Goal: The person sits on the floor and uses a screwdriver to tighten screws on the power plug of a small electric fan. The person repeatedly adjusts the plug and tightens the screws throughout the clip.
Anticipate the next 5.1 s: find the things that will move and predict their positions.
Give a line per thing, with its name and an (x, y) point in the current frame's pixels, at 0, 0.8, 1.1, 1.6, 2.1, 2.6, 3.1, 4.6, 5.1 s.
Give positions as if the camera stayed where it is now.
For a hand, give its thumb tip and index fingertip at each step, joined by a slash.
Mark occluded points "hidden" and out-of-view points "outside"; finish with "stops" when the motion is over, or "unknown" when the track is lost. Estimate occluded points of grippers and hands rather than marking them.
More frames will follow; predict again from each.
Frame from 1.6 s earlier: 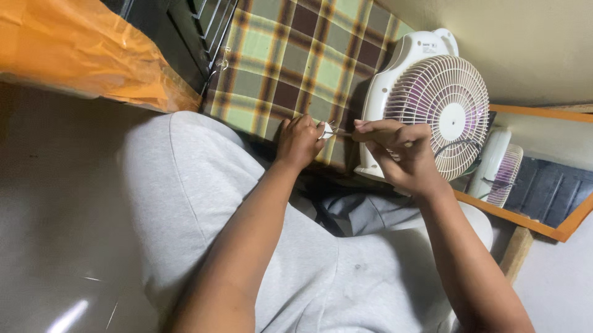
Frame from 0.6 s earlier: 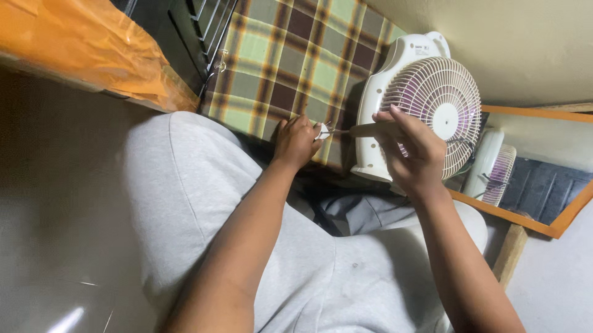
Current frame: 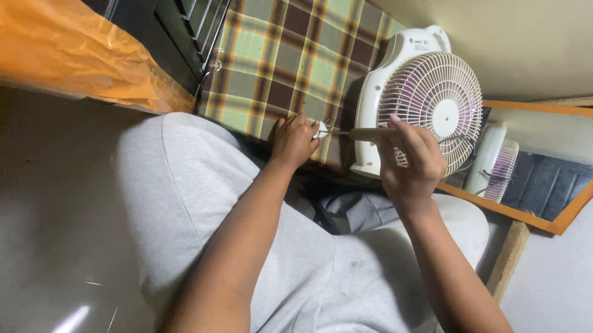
white power plug with cord: (320, 130) (319, 128) (320, 128) (320, 128) (320, 130) (320, 129) (319, 129) (395, 198) (392, 180)
wooden-handled screwdriver: (365, 134) (373, 124) (366, 126) (370, 123) (366, 128) (374, 129) (370, 126) (434, 211) (463, 193)
left hand: (319, 136)/(318, 124) (317, 137)/(317, 125) (318, 138)/(317, 125) (318, 136)/(317, 126) (318, 137)/(317, 125) (318, 139)/(317, 125) (317, 139)/(316, 125) (390, 218)/(406, 177) (377, 180)/(385, 162)
right hand: (378, 135)/(393, 114) (394, 118)/(415, 98) (378, 129)/(389, 113) (392, 116)/(410, 98) (376, 124)/(387, 109) (392, 125)/(410, 106) (387, 123)/(402, 103) (474, 184)/(457, 184) (497, 193)/(485, 192)

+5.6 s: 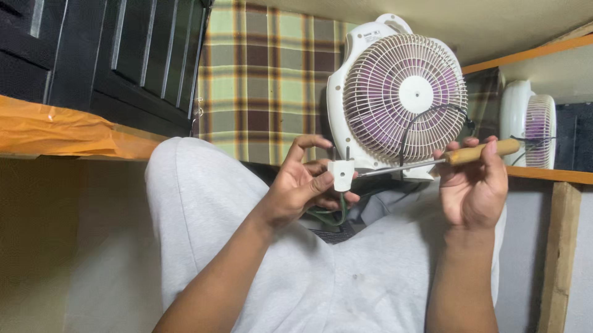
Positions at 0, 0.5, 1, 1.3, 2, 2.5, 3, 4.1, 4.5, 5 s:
white power plug with cord: (342, 175) (337, 167) (337, 168) (334, 169) (319, 160) (319, 165) (317, 168) (320, 167) (317, 158) (322, 173)
wooden-handled screwdriver: (456, 157) (465, 168) (473, 202) (460, 230) (415, 219) (411, 223) (406, 218) (418, 230) (454, 177) (459, 168)
left hand: (331, 172)/(330, 142) (332, 167)/(342, 151) (333, 169)/(341, 154) (331, 171)/(338, 157) (315, 161)/(324, 147) (315, 165)/(328, 162) (314, 165)/(326, 160) (313, 164)/(324, 152) (310, 156)/(321, 146) (312, 170)/(333, 153)
right hand: (495, 146)/(485, 146) (513, 163)/(531, 153) (517, 214)/(584, 207) (482, 247)/(567, 255) (414, 235)/(453, 220) (419, 250)/(450, 232) (407, 231)/(450, 217) (421, 242)/(464, 234) (476, 184)/(503, 172) (501, 169)/(499, 155)

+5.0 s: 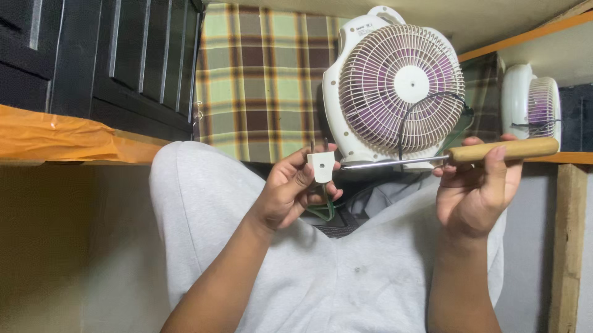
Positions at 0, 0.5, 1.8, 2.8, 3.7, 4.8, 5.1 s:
white power plug with cord: (322, 166) (326, 173) (319, 169) (305, 154) (279, 118) (278, 108) (283, 106)
wooden-handled screwdriver: (461, 155) (472, 178) (456, 158) (421, 143) (375, 140) (340, 167) (339, 172)
left hand: (311, 164)/(332, 147) (316, 174)/(332, 156) (317, 175)/(315, 162) (305, 156)/(303, 148) (279, 119)/(281, 107) (276, 110)/(276, 99) (280, 110)/(283, 98)
right hand: (504, 154)/(502, 141) (507, 182)/(544, 167) (503, 164)/(582, 158) (476, 143)/(511, 140) (414, 150)/(418, 135) (343, 180)/(345, 157) (351, 173)/(340, 191)

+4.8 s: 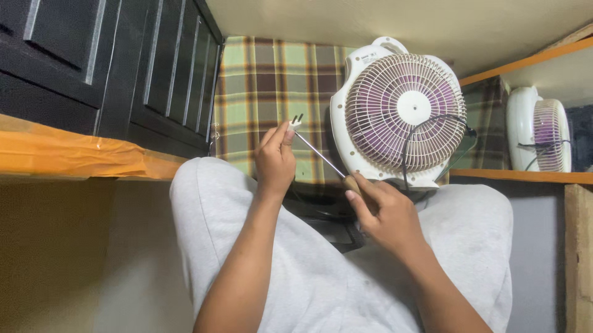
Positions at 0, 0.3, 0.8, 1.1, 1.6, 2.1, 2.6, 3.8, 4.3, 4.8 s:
white power plug with cord: (292, 128) (296, 126) (297, 125) (298, 124) (290, 126) (287, 128) (287, 144) (274, 140) (287, 133) (291, 129)
wooden-handled screwdriver: (350, 182) (349, 187) (350, 185) (347, 187) (355, 174) (388, 158) (371, 166) (361, 176) stops
left hand: (290, 130)/(290, 120) (294, 130)/(296, 119) (295, 129)/(297, 118) (294, 127)/(296, 116) (288, 127)/(289, 119) (280, 125)/(294, 118) (292, 135)/(301, 128) (268, 129)/(282, 129) (271, 123)/(288, 122) (277, 125)/(286, 128)
right hand: (353, 195)/(355, 173) (360, 188)/(350, 205) (353, 190)/(349, 182) (353, 190)/(344, 190) (354, 183)/(360, 165) (394, 167)/(389, 159) (377, 175)/(373, 165) (369, 184)/(364, 174) (366, 185)/(364, 177) (364, 185)/(362, 175)

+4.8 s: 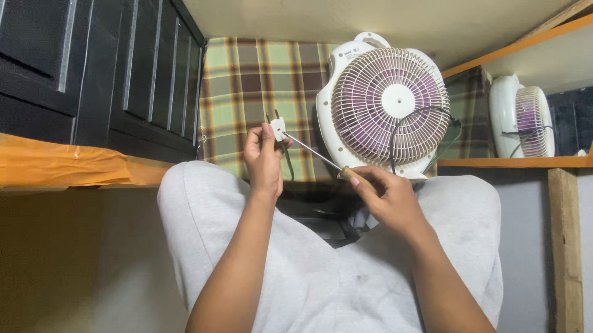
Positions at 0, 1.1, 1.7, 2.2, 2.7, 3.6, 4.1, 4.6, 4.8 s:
white power plug with cord: (278, 130) (292, 128) (288, 130) (291, 127) (290, 128) (281, 129) (281, 129) (295, 134) (304, 140)
wooden-handled screwdriver: (347, 174) (350, 182) (354, 174) (347, 187) (355, 176) (345, 184) (354, 189) (405, 169) (408, 168)
left hand: (264, 125)/(273, 128) (290, 129)/(291, 132) (289, 127)/(288, 135) (292, 127)/(290, 134) (291, 127)/(288, 135) (268, 122)/(281, 126) (270, 124)/(275, 122) (287, 132)/(291, 117) (297, 137)/(301, 124)
right hand: (352, 181)/(350, 172) (358, 183)/(350, 187) (353, 184)/(361, 168) (353, 184)/(342, 194) (350, 185)/(359, 168) (355, 187)/(341, 178) (344, 209)/(340, 179) (410, 176)/(411, 159) (422, 174)/(426, 158)

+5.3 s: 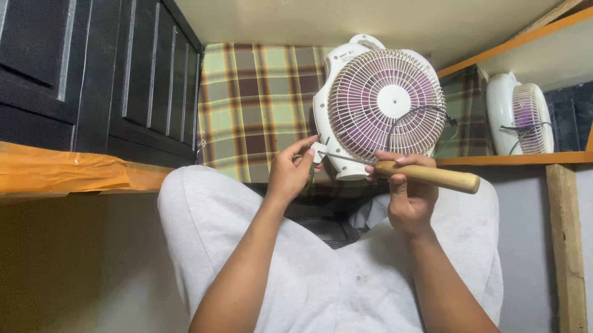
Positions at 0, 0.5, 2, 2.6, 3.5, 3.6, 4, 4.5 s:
wooden-handled screwdriver: (389, 169) (379, 174) (397, 162) (397, 167) (407, 177) (403, 181) (391, 185) (366, 203)
right hand: (396, 176)/(400, 160) (368, 183)/(381, 169) (391, 168)/(413, 150) (386, 169)/(403, 157) (396, 168)/(410, 166) (389, 174)/(391, 164) (376, 176)/(376, 174) (351, 195)/(354, 204)

